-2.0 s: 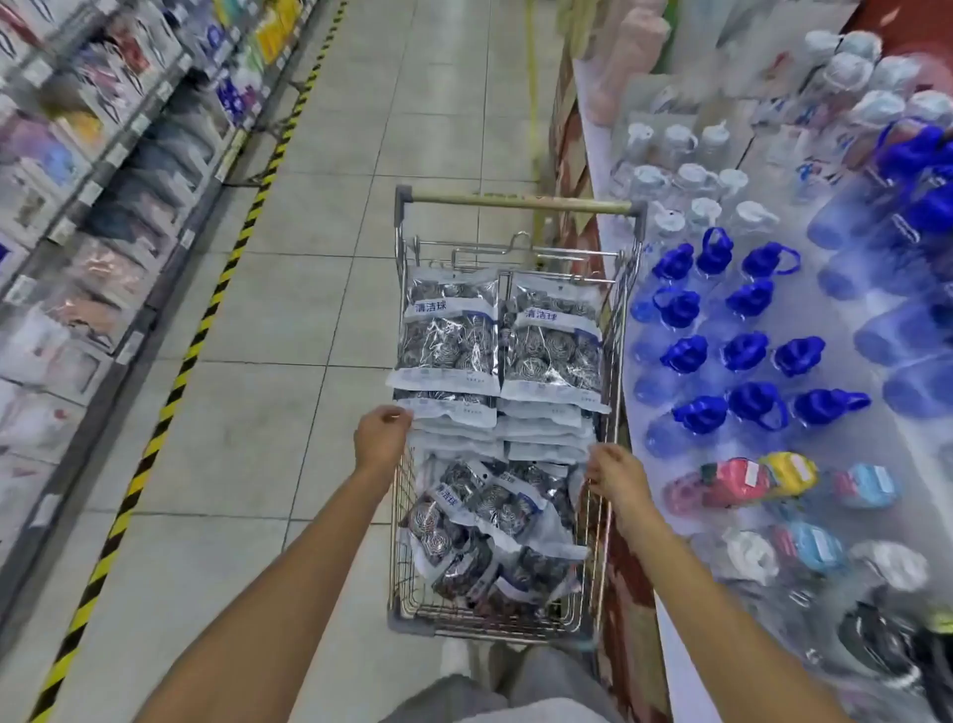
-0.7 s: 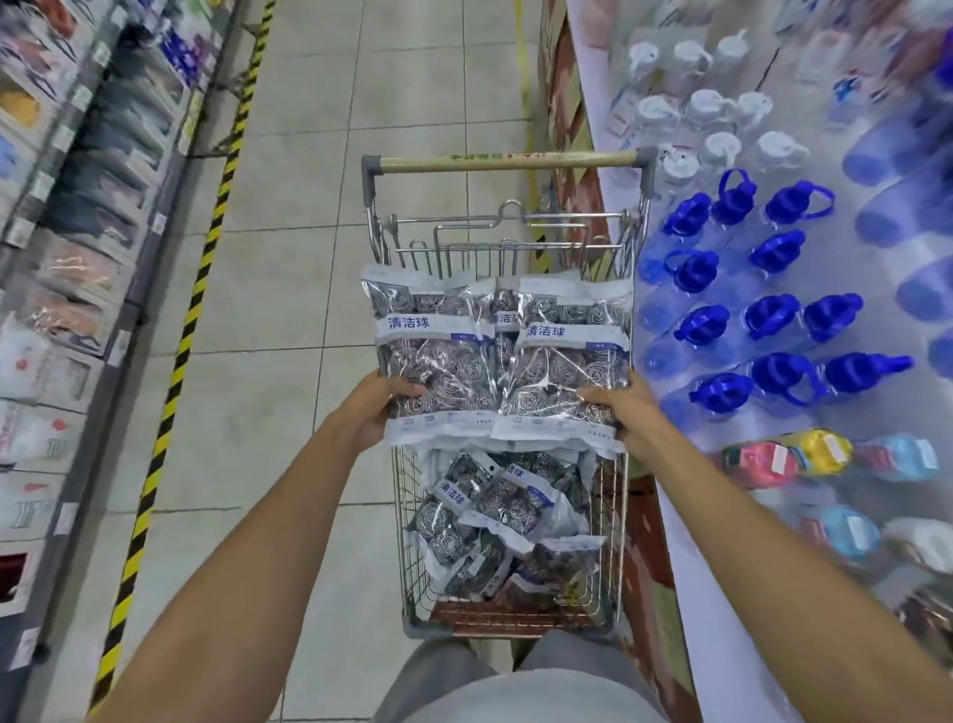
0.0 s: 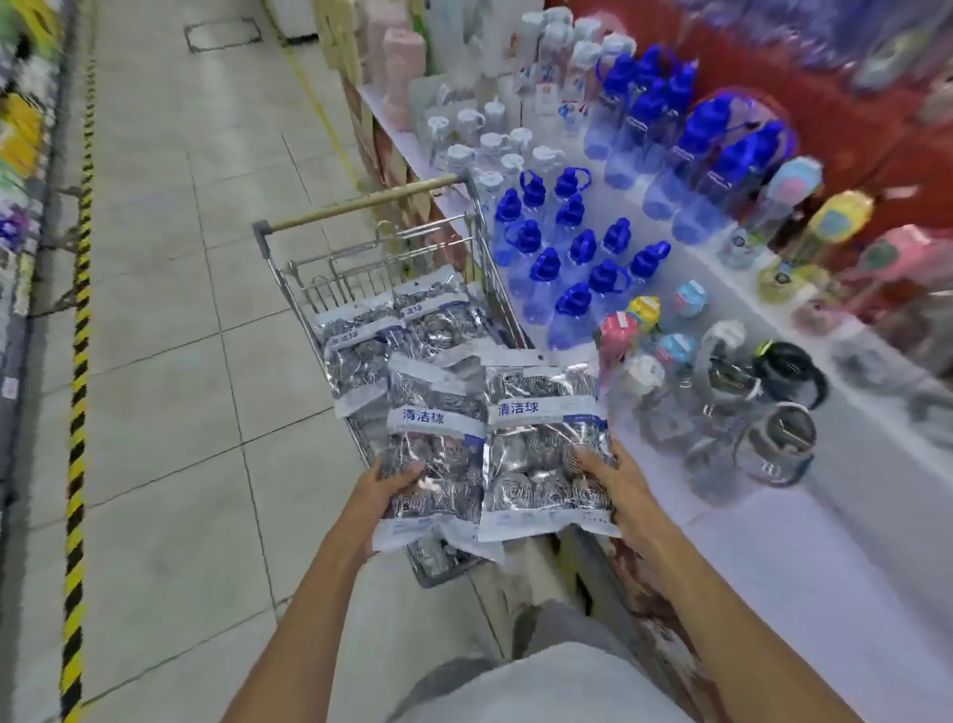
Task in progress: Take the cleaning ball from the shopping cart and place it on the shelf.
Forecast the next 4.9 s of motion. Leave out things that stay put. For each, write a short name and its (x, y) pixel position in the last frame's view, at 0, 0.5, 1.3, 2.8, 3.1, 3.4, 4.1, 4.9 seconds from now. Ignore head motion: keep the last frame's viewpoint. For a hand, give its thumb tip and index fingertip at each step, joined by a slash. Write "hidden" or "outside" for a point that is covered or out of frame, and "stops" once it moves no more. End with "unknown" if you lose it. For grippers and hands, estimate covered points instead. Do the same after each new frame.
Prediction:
large steel scourer pack: (435, 455) (619, 589) outside outside outside outside outside hidden
large steel scourer pack: (545, 444) (770, 681) outside outside outside outside outside hidden
left hand: (429, 463)/(404, 445) (603, 599)/(563, 524) outside outside outside outside outside outside
right hand: (571, 446)/(584, 427) (772, 702)/(778, 663) outside outside outside outside outside outside

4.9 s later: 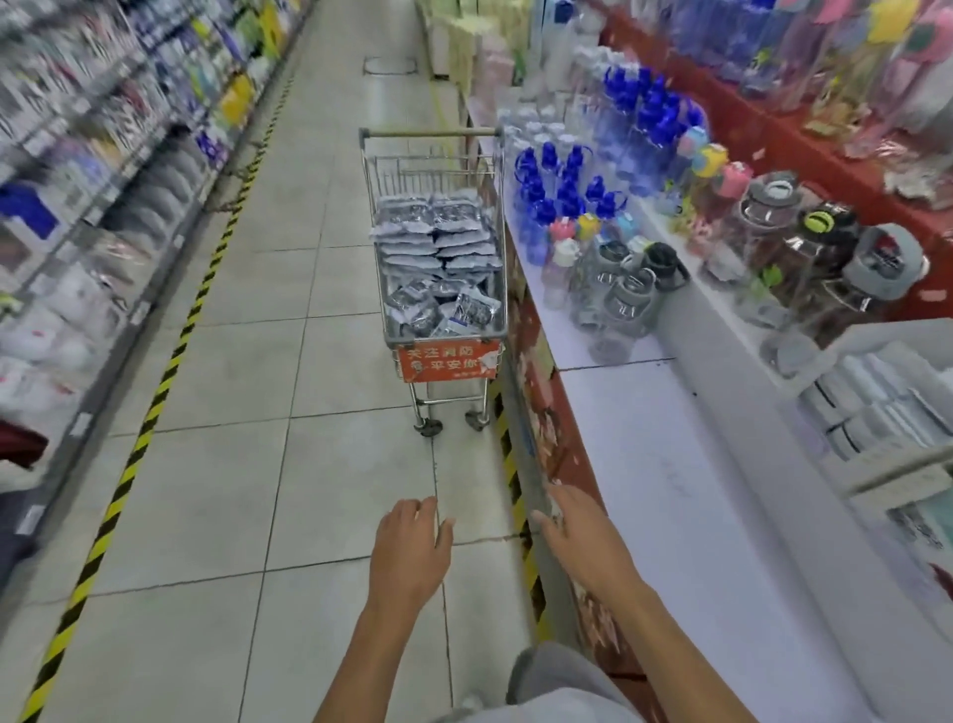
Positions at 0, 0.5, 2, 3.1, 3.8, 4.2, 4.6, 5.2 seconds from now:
small steel scourer pack: hidden hidden (420, 289) (394, 278) (432, 283) (481, 297) (542, 340) (592, 376)
small steel scourer pack: hidden hidden (467, 333) (463, 281) (488, 303) (525, 350) (583, 413) (618, 459)
left hand: (446, 519)/(433, 505) (414, 363)/(402, 360) (412, 294)/(403, 291) (382, 276)/(383, 271) (422, 266)/(425, 274) (475, 284)/(481, 289) (537, 331)/(544, 327) (592, 367)/(595, 365)
right hand: (537, 509)/(544, 484) (489, 383)/(499, 372) (465, 310)/(463, 305) (469, 267)/(473, 259) (474, 272)/(485, 275) (514, 312)/(527, 321) (578, 379)/(587, 391) (623, 430)/(631, 443)

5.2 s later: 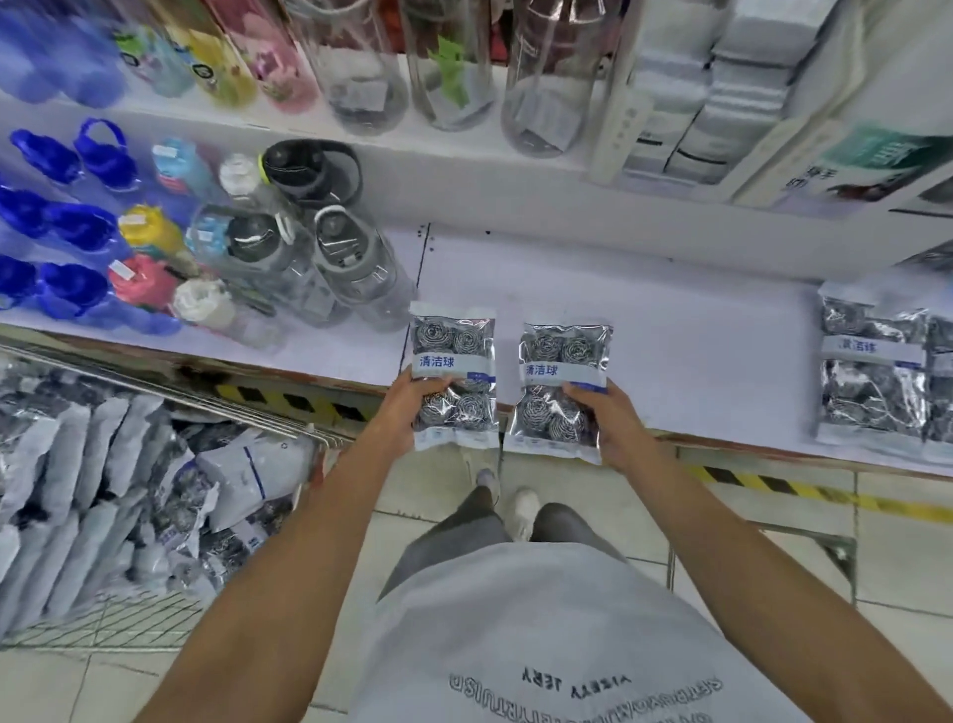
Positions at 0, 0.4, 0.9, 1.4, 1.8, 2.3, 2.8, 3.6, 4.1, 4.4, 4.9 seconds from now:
small steel scourer pack: (453, 376) (457, 343) (461, 306) (464, 291) stops
small steel scourer pack: (560, 388) (553, 355) (545, 335) (536, 305) (533, 298) stops
small steel scourer pack: (182, 502) (182, 502) (182, 502) (182, 502) (182, 502) (182, 502) (182, 502) (182, 502) (181, 490) (185, 487) (162, 545)
small steel scourer pack: (253, 470) (253, 470) (253, 470) (253, 470) (253, 470) (253, 470) (253, 470) (253, 470) (247, 467) (260, 460) (223, 471)
left hand: (452, 381)/(443, 368) (456, 341)/(450, 335) (455, 304)/(441, 301) (455, 293)/(436, 284) (444, 308)/(430, 301) (379, 385)/(355, 373) (293, 594)/(266, 587) (143, 593)/(143, 594) (157, 515)/(157, 526) (164, 501)/(172, 512) (149, 565)/(145, 568)
right hand: (561, 391)/(568, 380) (549, 355)/(557, 349) (544, 334)/(562, 331) (534, 302)/(557, 301) (539, 317)/(557, 303) (451, 365)/(454, 333) (370, 493)/(359, 457) (239, 531)/(238, 493) (263, 500)/(244, 461) (276, 509)/(245, 454) (247, 496)/(230, 451)

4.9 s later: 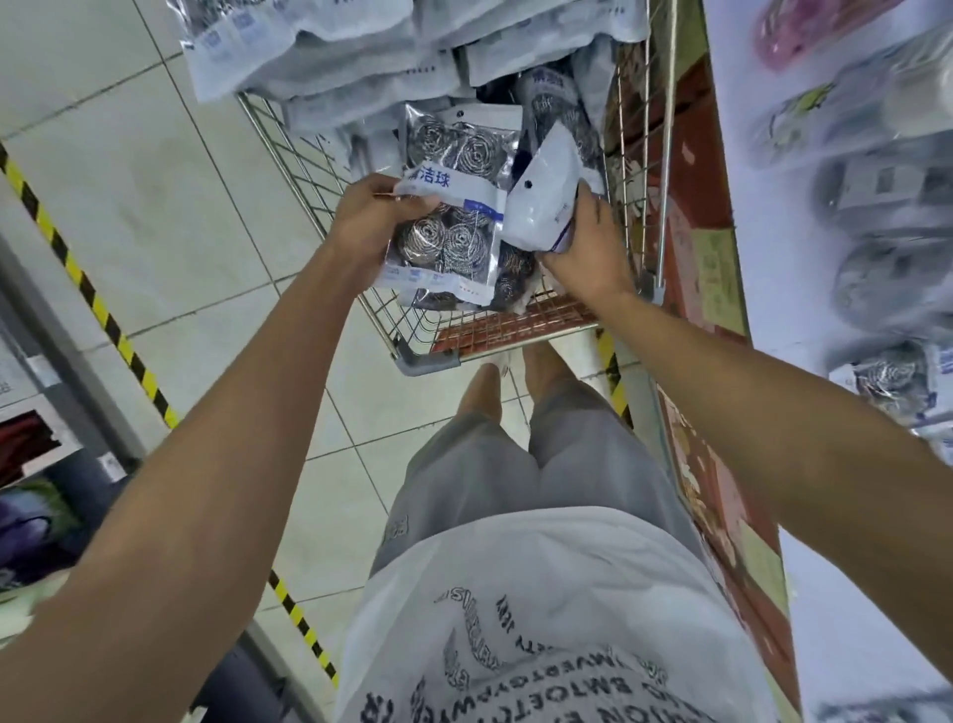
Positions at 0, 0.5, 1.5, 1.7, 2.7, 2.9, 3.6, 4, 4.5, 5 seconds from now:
small steel scourer pack: (451, 201) (430, 251) (779, 542) (839, 611) (909, 581) (896, 563) (907, 521) (935, 540) (927, 532) (927, 532)
small steel scourer pack: (545, 191) (566, 252) (841, 589) (844, 658) (881, 634) (867, 616) (877, 562) (890, 568) (909, 557) (909, 557)
left hand: (435, 215)/(415, 199) (411, 277)/(385, 243) (778, 568)/(801, 531) (863, 670)/(832, 584) outside/(930, 551) (948, 601)/(921, 530) (934, 538)/(915, 507) outside/(947, 522) outside outside/(788, 676)
right hand: (541, 255)/(578, 187) (587, 271)/(549, 259) (889, 678)/(870, 613) outside/(889, 690) (945, 696)/(927, 673) (925, 665)/(902, 648) (929, 610)/(914, 605) (938, 631)/(939, 628) outside outside

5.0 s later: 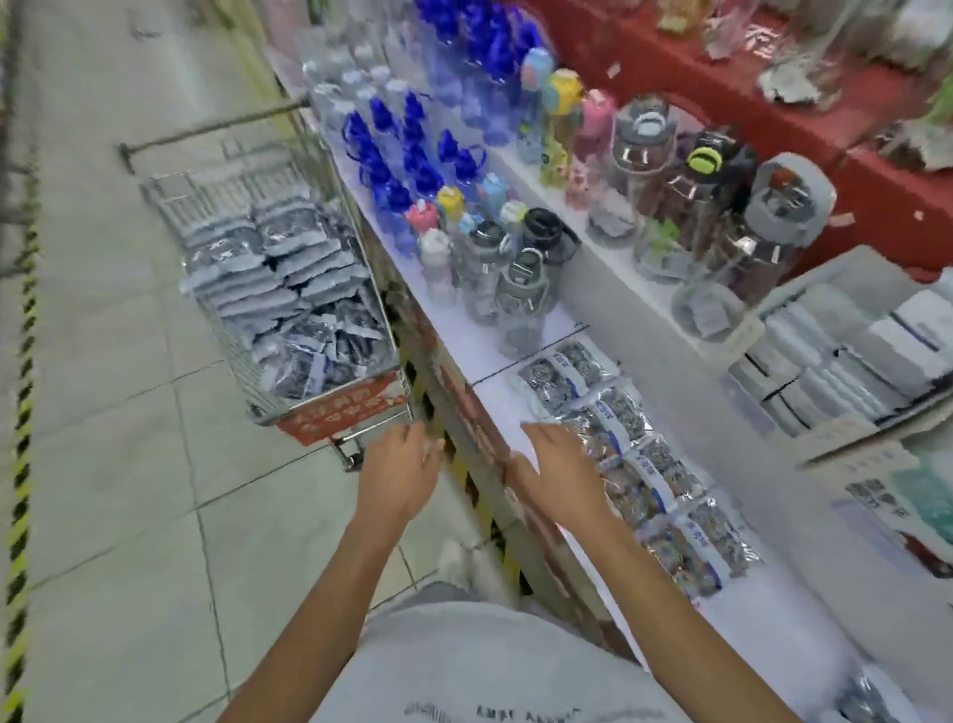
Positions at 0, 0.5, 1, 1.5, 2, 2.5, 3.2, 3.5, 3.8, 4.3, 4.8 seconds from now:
small steel scourer pack: hidden (306, 368) (306, 368) (302, 358) (315, 367) (294, 357) (278, 331) (256, 321) (252, 307) (297, 333) (384, 438)
small steel scourer pack: hidden (355, 319) (355, 319) (346, 308) (361, 325) (347, 329) (340, 322) (325, 310) (321, 300) (364, 360) (457, 523)
left hand: (436, 440)/(423, 435) (265, 418)/(255, 412) (262, 374)/(252, 374) (296, 378)/(287, 389) (312, 375)/(310, 391) (289, 360)/(283, 375) (269, 328)/(274, 345) (243, 311)/(258, 330) (247, 297)/(261, 319) (290, 346)/(304, 343) (372, 448)/(393, 438)
right hand: (518, 452)/(525, 427) (356, 401)/(362, 383) (339, 361)/(347, 351) (336, 299)/(352, 303) (347, 314)/(361, 319) (327, 320)/(350, 332) (333, 313)/(342, 324) (317, 303)/(329, 310) (311, 293)/(326, 294) (346, 352)/(379, 358) (447, 522)/(472, 524)

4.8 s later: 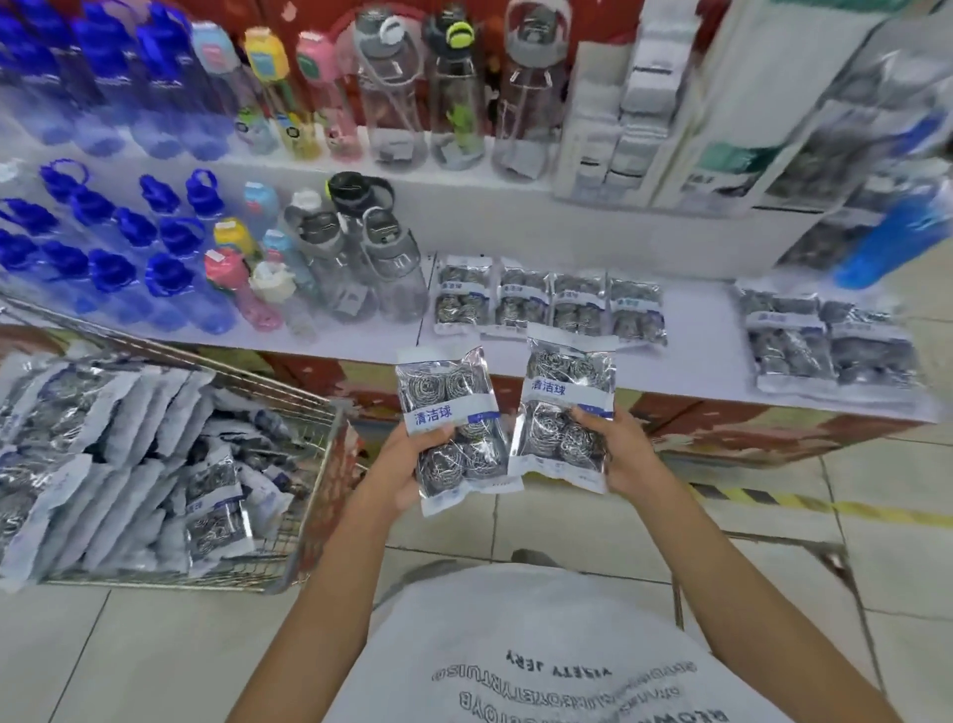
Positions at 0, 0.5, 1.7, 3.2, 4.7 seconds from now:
small steel scourer pack: (454, 425) (627, 427) (659, 290) (672, 271) hidden
small steel scourer pack: (566, 408) (752, 430) (715, 309) (736, 266) hidden
left hand: (457, 439)/(451, 425) (628, 438)/(609, 422) (671, 296)/(632, 306) (632, 304)/(603, 298) (339, 536)/(313, 547)
right hand: (566, 411)/(572, 400) (745, 428)/(744, 423) (711, 322)/(717, 327) (703, 290)/(690, 285) (364, 456)/(345, 446)

